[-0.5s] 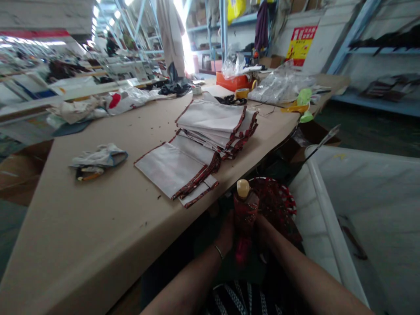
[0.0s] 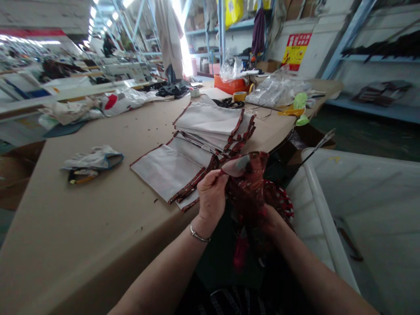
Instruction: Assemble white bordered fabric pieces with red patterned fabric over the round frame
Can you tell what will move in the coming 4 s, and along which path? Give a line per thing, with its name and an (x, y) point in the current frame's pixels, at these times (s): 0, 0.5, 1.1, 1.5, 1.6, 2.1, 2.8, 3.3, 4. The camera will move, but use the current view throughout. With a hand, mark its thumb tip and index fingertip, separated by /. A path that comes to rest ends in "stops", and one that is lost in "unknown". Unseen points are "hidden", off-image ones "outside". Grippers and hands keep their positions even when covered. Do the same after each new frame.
white-lined red patterned fabric sleeve: (248, 188) (235, 197) (273, 177) (258, 208) (255, 214) stops
white-lined red patterned fabric sleeve: (164, 170) (164, 170) (164, 170) (164, 170) (164, 170) (162, 174) (157, 188) (156, 184) (189, 210)
left hand: (227, 174)/(226, 177) (215, 193)/(208, 192) (169, 187)/(169, 185) (177, 200)/(178, 201) (179, 199)/(177, 201) (169, 198)/(170, 204) (163, 219)/(169, 225) (164, 217)/(168, 222) (178, 251)/(178, 250)
right hand: (249, 201)/(245, 202) (254, 189)/(245, 184) (285, 163)/(283, 159) unknown

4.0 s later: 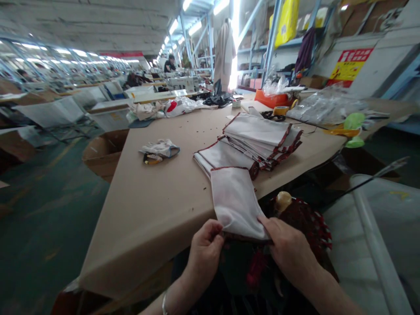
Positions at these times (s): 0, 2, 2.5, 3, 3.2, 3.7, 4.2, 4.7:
white-lined red patterned fabric sleeve: (235, 201) (274, 225) (297, 199) (277, 215) (267, 207) (344, 151) (302, 236) (307, 218)
left hand: (225, 233)/(224, 232) (264, 220)/(268, 226) (280, 196)/(281, 190) (269, 212)/(270, 213) (254, 214)/(255, 217) (246, 166)/(246, 167) (239, 181)/(236, 183) (237, 179)/(236, 182)

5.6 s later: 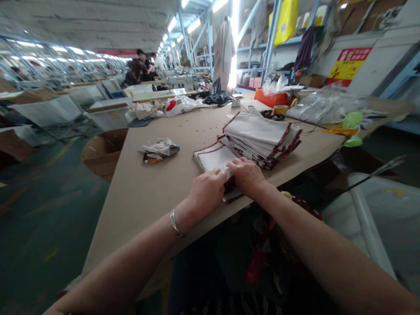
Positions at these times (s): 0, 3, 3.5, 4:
white-lined red patterned fabric sleeve: (218, 161) (270, 199) hidden hidden
left hand: (219, 183)/(223, 184) (257, 205)/(255, 207) (233, 175)/(233, 176) (231, 188)/(227, 190)
right hand: (236, 170)/(232, 170) (286, 211)/(278, 201) unknown

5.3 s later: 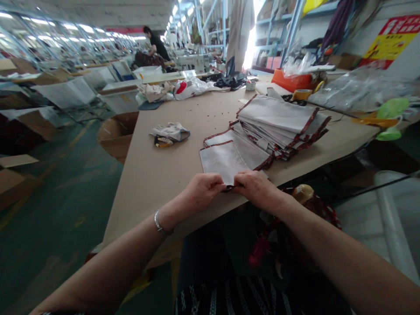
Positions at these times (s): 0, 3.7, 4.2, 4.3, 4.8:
white-lined red patterned fabric sleeve: (222, 164) (286, 191) (334, 169) (351, 148) (313, 229)
right hand: (232, 189)/(236, 191) (293, 201)/(286, 199) (320, 184)/(306, 176) (346, 160)/(333, 154) (322, 222)/(323, 219)

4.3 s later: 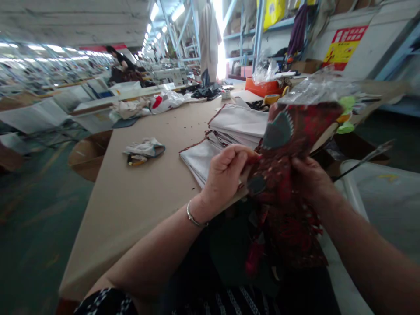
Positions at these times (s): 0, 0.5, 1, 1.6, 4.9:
white-lined red patterned fabric sleeve: (289, 153) (292, 227) (296, 213) stops
white-lined red patterned fabric sleeve: (202, 159) (202, 159) (209, 163) (215, 170) (260, 188)
left hand: (243, 154)/(250, 157) (218, 189)/(217, 190) (211, 184)/(214, 186) (195, 199)/(197, 200) (256, 195)/(258, 190)
right hand: (295, 161)/(287, 156) (298, 218)/(300, 215) (233, 193)/(226, 182) (241, 187)/(230, 172) unknown

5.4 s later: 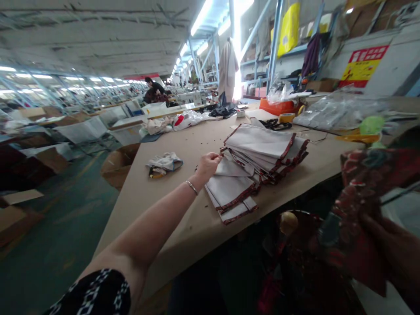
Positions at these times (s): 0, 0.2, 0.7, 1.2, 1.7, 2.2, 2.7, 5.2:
white-lined red patterned fabric sleeve: (358, 210) (322, 241) (309, 260) (324, 250) stops
white-lined red patterned fabric sleeve: (231, 179) (230, 179) (230, 176) (238, 204) (239, 219) (241, 217) (247, 228) (266, 231)
left hand: (222, 158)/(223, 161) (214, 165)/(212, 166) (214, 159)/(216, 156) (231, 229)/(239, 229) (200, 241)/(206, 223) (226, 261)/(234, 252) (231, 282)/(245, 287) (254, 224)/(257, 219)
right hand: (355, 230)/(352, 220) (335, 247)/(333, 248) (335, 251)/(329, 243) (248, 221)/(252, 195) (267, 229)/(256, 222) (262, 236)/(252, 230) (257, 284)/(244, 270) (286, 244)/(281, 242)

